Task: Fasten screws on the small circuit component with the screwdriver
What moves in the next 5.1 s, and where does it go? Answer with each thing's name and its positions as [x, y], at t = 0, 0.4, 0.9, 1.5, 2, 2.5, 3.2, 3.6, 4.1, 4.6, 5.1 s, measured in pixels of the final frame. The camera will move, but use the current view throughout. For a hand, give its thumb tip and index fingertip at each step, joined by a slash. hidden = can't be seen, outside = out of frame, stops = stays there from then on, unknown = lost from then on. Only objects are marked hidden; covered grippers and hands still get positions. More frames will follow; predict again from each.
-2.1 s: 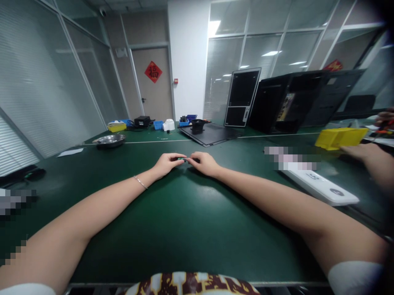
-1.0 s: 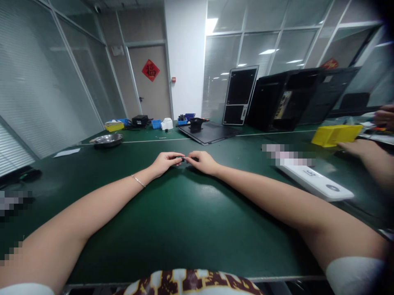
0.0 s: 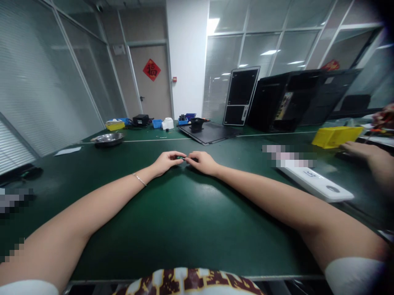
left hand: [185, 161]/[186, 157] [181, 156]/[176, 152] [181, 157]/[181, 150] [182, 159]/[186, 156] [184, 161]/[186, 158] [184, 161]/[184, 159] [187, 163]/[184, 162] [184, 163]/[184, 157] stops
right hand: [186, 160]/[187, 164] [186, 160]/[188, 164] [186, 157]/[189, 162] [187, 157]/[189, 162] [186, 158]/[188, 164] [189, 155]/[190, 161] [188, 157]/[190, 161] [191, 160]/[188, 159] [189, 166]/[184, 157] [187, 161]/[185, 148] [187, 162]/[184, 150]

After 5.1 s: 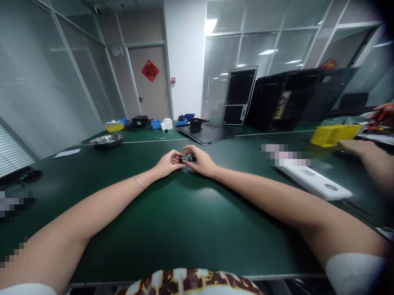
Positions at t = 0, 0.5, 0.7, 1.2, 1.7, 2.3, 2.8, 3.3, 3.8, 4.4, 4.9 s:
small black circuit component: [183, 159] [183, 157] [183, 158] [181, 157] [181, 159] [179, 158] [176, 159] [176, 157] [176, 157] [178, 160] [180, 159]
left hand: [186, 167]/[182, 158] [183, 163]/[182, 153] [183, 160]/[183, 154] [180, 162]/[181, 155] [180, 163]/[182, 155] [180, 161]/[182, 155] [178, 158]/[183, 154] [183, 160]/[182, 156] [183, 161]/[183, 157] stops
right hand: [186, 162]/[183, 150] [187, 161]/[183, 150] [187, 161]/[182, 150] [187, 161]/[181, 157] [188, 161]/[180, 159] [186, 163]/[179, 160] [184, 161]/[187, 159] [183, 159]/[187, 157] [187, 159]/[186, 161] stops

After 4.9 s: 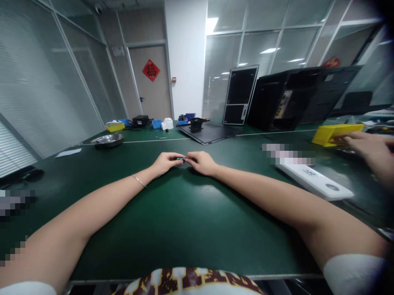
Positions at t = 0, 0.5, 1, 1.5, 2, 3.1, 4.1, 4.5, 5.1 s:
left hand: [184, 163]/[185, 158] [184, 162]/[185, 157] [182, 156]/[185, 154] [183, 161]/[185, 153] [182, 157]/[181, 154] [184, 160]/[184, 155] [185, 164]/[188, 168] [184, 160]/[186, 163] [186, 169]/[184, 163]

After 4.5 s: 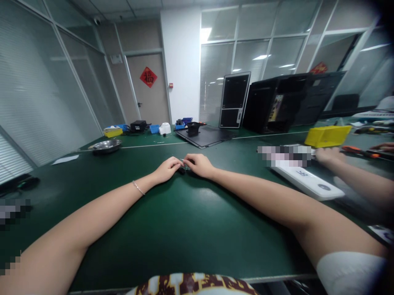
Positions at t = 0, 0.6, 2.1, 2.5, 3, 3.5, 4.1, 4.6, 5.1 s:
left hand: [181, 165]/[184, 168] [184, 173]/[182, 167] [183, 169]/[182, 161] [182, 166]/[181, 160] [181, 167]/[180, 161] [181, 167]/[180, 161] stops
right hand: [185, 161]/[185, 165] [187, 170]/[183, 164] [183, 165]/[180, 160] [181, 166]/[179, 161] [180, 169]/[178, 164] [180, 167]/[178, 164] stops

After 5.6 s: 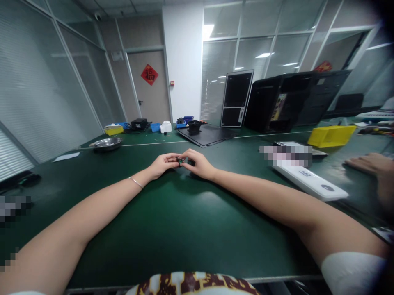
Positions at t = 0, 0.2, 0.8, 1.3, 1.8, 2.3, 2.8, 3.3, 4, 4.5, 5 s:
small black circuit component: [181, 161] [182, 161] [180, 162] [179, 162] [178, 159] [177, 159] [177, 160] [179, 161] [178, 160] [173, 153] [174, 156]
left hand: [181, 165]/[182, 157] [181, 164]/[183, 157] [181, 166]/[183, 160] [179, 164]/[183, 159] [179, 159]/[182, 155] [181, 162]/[183, 158] [180, 162]/[183, 159] [182, 164]/[184, 159] [179, 160]/[181, 156] [174, 153]/[174, 150] [179, 158]/[174, 154]

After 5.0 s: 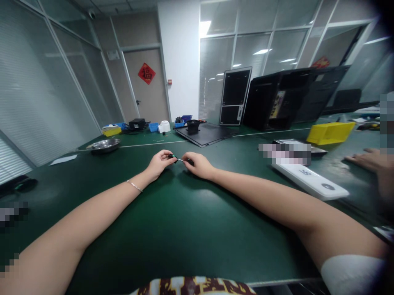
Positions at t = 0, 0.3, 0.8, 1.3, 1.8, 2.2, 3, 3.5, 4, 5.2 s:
small black circuit component: [172, 157] [174, 159] [175, 160] [174, 159] [175, 164] [177, 168] [177, 167] [175, 162] stops
left hand: [177, 160]/[172, 155] [180, 163]/[178, 158] [179, 163]/[178, 158] [179, 162]/[179, 157] [179, 166]/[181, 162] [181, 170]/[186, 166] [179, 172]/[185, 164] [177, 166]/[178, 155] [178, 167]/[178, 156] [181, 167]/[177, 157]
right hand: [185, 162]/[182, 163] [185, 162]/[181, 163] [185, 163]/[181, 163] [186, 160]/[183, 161] [186, 160]/[184, 160] [186, 161]/[183, 161] [186, 161]/[184, 161] [183, 173]/[182, 164] [184, 163]/[183, 165] [181, 155]/[183, 157]

